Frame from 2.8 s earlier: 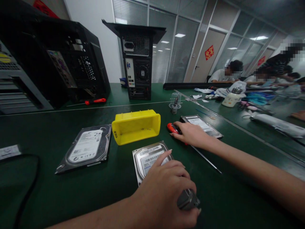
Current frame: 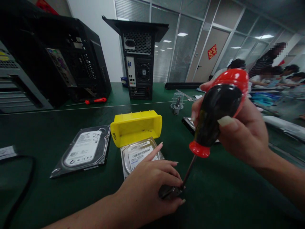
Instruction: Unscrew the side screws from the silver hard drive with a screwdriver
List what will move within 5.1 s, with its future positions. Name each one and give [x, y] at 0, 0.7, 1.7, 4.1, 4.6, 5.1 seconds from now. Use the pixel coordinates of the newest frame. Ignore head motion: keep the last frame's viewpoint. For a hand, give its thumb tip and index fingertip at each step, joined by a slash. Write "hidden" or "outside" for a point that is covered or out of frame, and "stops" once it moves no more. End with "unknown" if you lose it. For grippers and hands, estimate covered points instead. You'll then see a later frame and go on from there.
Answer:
right hand: [219, 121]/[201, 89] [218, 133]/[230, 65] unknown

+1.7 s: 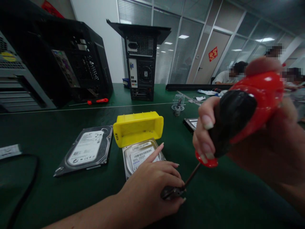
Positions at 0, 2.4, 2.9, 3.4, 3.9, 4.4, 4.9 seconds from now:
red and black screwdriver: [223, 139] hidden hidden [236, 146] [244, 144] [242, 143] [241, 143]

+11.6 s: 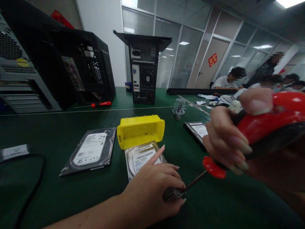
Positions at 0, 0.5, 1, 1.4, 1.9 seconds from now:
red and black screwdriver: hidden [239, 152] [240, 157] [237, 149] [228, 143]

